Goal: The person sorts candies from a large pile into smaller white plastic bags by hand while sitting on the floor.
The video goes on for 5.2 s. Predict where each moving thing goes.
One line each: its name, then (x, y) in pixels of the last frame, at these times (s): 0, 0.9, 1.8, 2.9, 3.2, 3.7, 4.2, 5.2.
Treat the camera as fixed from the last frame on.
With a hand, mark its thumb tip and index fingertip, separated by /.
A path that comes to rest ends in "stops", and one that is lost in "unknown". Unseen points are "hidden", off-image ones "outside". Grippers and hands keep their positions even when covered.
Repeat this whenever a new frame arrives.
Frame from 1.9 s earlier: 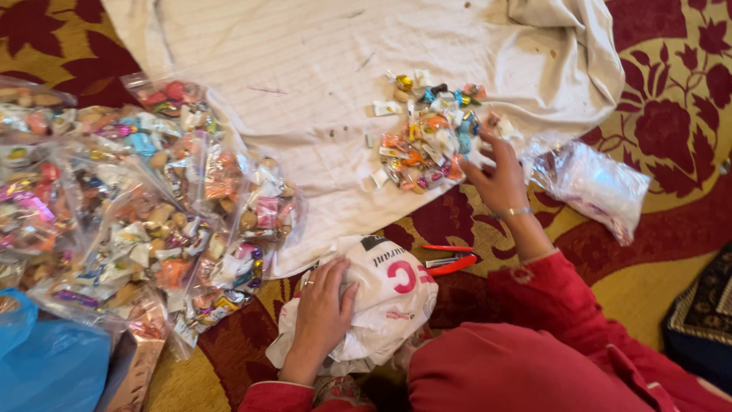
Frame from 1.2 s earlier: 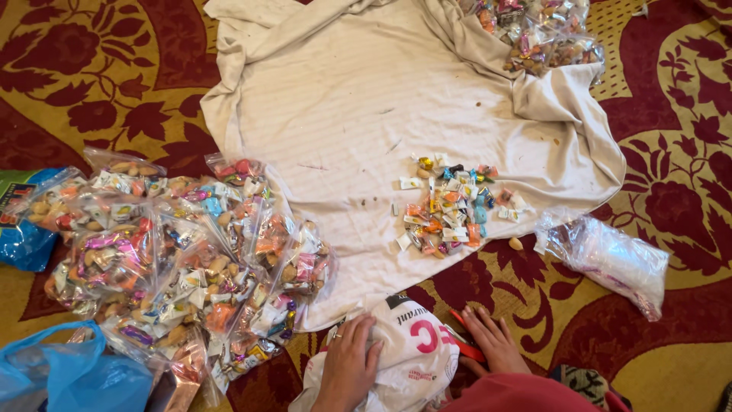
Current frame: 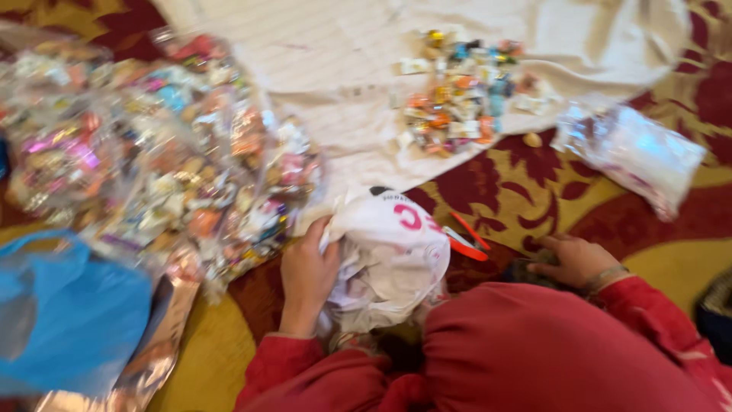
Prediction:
white bag with pink lettering: (383, 257) (371, 216) (391, 221) (384, 231) (382, 262) (362, 305) (342, 258) (351, 221)
white bag with black print: hidden (336, 241) (336, 241) (471, 144) (421, 179) (395, 224) (475, 157) (562, 159)
left hand: (333, 238)/(329, 217) (285, 212)/(283, 228) (365, 267)/(324, 188) (332, 248)/(336, 203) (353, 263)/(315, 209) (308, 228)/(312, 210) (299, 217)/(306, 206) (281, 204)/(293, 199)
right hand: (530, 271)/(528, 242) (442, 196)/(434, 184) (485, 192)/(465, 166) (458, 119)/(473, 81) (472, 140)/(461, 128) (470, 135)/(459, 142) (532, 107)/(519, 107) (437, 240)/(400, 235)

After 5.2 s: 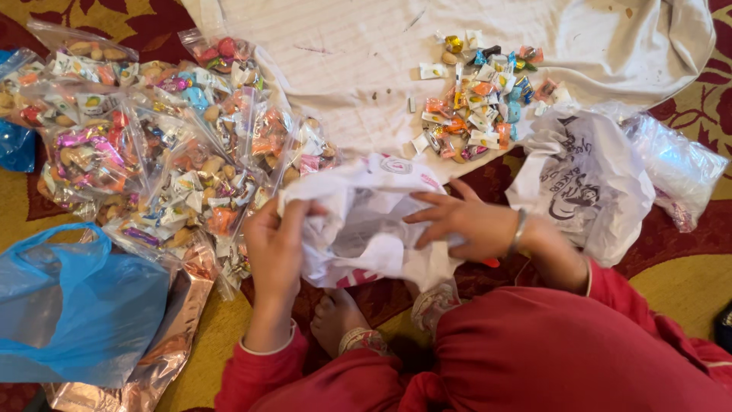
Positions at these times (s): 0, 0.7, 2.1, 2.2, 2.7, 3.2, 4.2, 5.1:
white bag with pink lettering: (372, 223) (393, 155) (400, 171) (395, 173) (400, 173) (397, 172) (387, 174) (395, 174)
bunch of loose wrapped candies: (478, 97) (485, 72) (470, 71) (470, 71) (466, 67) (463, 72) (471, 53) (471, 53)
left hand: (306, 203)/(318, 199) (369, 193)/(345, 146) (365, 209)/(351, 164) (360, 211)/(345, 165) (364, 210)/(344, 170) (372, 212)/(353, 168) (347, 204)/(324, 163) (360, 239)/(356, 204)
right hand: (455, 247)/(418, 240) (457, 127)/(476, 76) (458, 109)/(454, 96) (484, 100)/(500, 69) (415, 121)/(427, 73) (452, 86)/(465, 73) (447, 121)/(445, 112) (428, 125)/(432, 117)

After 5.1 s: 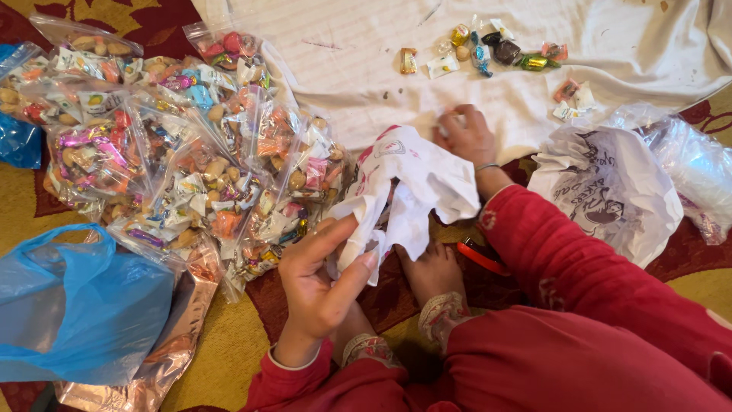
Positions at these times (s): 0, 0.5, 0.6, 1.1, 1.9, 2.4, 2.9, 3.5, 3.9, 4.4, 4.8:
white bag with pink lettering: (403, 189) (391, 200) (399, 201) (395, 197) (397, 199) (388, 196) (384, 193) (369, 198) (392, 190) (394, 193) (382, 194)
bunch of loose wrapped candies: (486, 54) (486, 54) (486, 54) (486, 54) (486, 54) (446, 43) (394, 68) (417, 195) hidden hidden hidden
left hand: (365, 257)/(361, 220) (398, 270)/(385, 211) (415, 293)/(410, 228) (352, 236)/(335, 192) (396, 257)/(380, 203) (402, 254)/(385, 202) (399, 251)/(385, 202) (383, 238)/(359, 188) (405, 267)/(388, 205) (384, 249)/(362, 197) (379, 252)/(364, 200)
right hand: (437, 129)/(441, 121) (400, 230)/(386, 229) (373, 241)/(356, 209) (473, 151)/(495, 145) (509, 97)/(587, 62) (422, 56)/(461, 10) (386, 93)/(380, 67) (417, 195)/(392, 173) (392, 223)/(374, 208) (510, 60)/(522, 59) (378, 48)/(379, 20)

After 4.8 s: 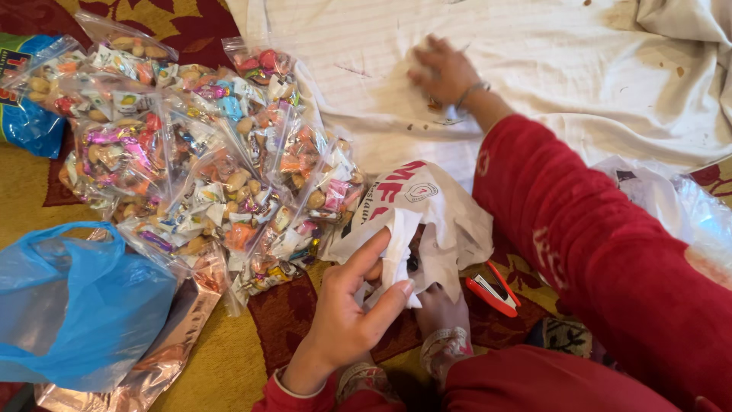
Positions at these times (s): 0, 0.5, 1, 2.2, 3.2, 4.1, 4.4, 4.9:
white bag with pink lettering: (412, 227) (415, 224) (418, 234) (421, 304) (418, 289) (424, 291) (422, 303) (424, 295)
left hand: (404, 286)/(392, 230) (398, 284)/(389, 228) (382, 277)/(375, 233) (394, 263)/(415, 271) (403, 264)/(385, 233) (410, 290)/(408, 266) (419, 292)/(432, 288) (425, 272)/(421, 273)
right hand: (410, 74)/(414, 47) (482, 104)/(492, 89) (452, 224)/(446, 220) (485, 349)/(474, 358) (414, 289)/(406, 243) (434, 274)/(426, 252) (435, 280)/(425, 271) (435, 246)/(434, 247)

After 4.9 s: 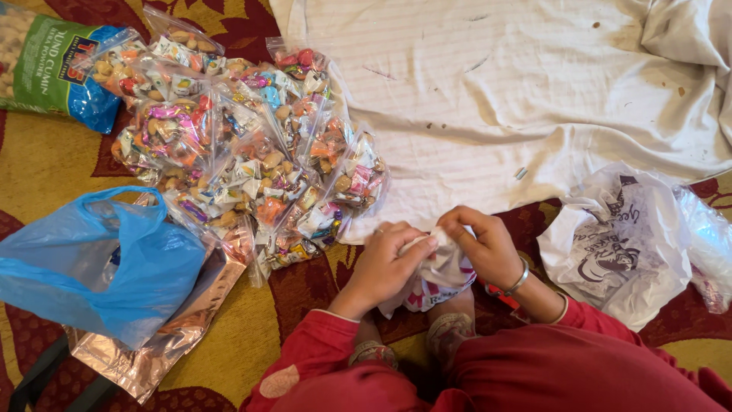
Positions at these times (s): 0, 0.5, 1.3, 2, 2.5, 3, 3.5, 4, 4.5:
white bag with pink lettering: (432, 271) (437, 281) (434, 264) (422, 272) (439, 293) hidden hidden hidden hidden
left hand: (434, 247)/(430, 252) (431, 251)/(434, 257) (399, 253)/(394, 251) (423, 265)/(414, 250) (429, 284)/(425, 278) (176, 45)/(206, 38) (276, 269)/(288, 259) (253, 328)/(238, 320) (289, 303)/(278, 288)
right hand: (445, 228)/(443, 228) (444, 244)/(450, 248) (499, 254)/(507, 277) (438, 284)/(413, 241) (485, 280)/(465, 244) (566, 215)/(556, 204) (528, 236)/(567, 184) (510, 213)/(523, 185) (494, 231)/(495, 205)

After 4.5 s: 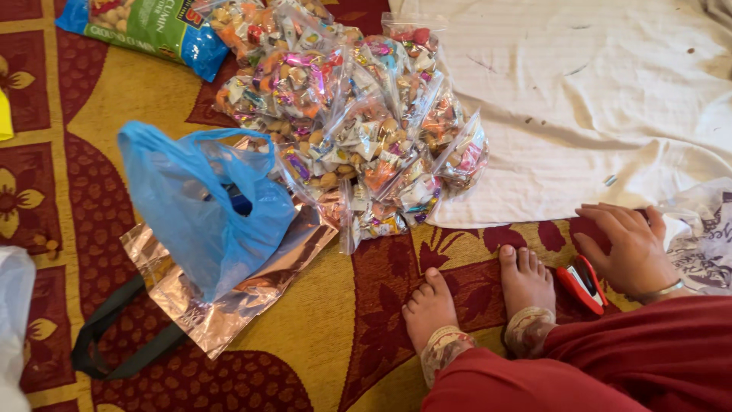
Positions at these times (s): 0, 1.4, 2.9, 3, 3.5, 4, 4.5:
white plastic carrier bag with blue print: (11, 320) (534, 154) (529, 261) (531, 249) (473, 258) (497, 207) (517, 199)
clear zip bag of candies and nuts: (461, 158) (461, 158) (461, 158) (461, 158) (464, 158) (730, 224) (537, 205)
left hand: (349, 289)/(338, 273) outside (553, 262)/(570, 244) (558, 286)/(571, 234) (490, 270)/(503, 229) (534, 266)/(548, 180) (538, 254)/(556, 137)
right hand: (580, 238)/(583, 212) outside (658, 261)/(612, 258) (603, 134)/(577, 138) (473, 140)/(481, 141) outside (537, 217)/(507, 173)

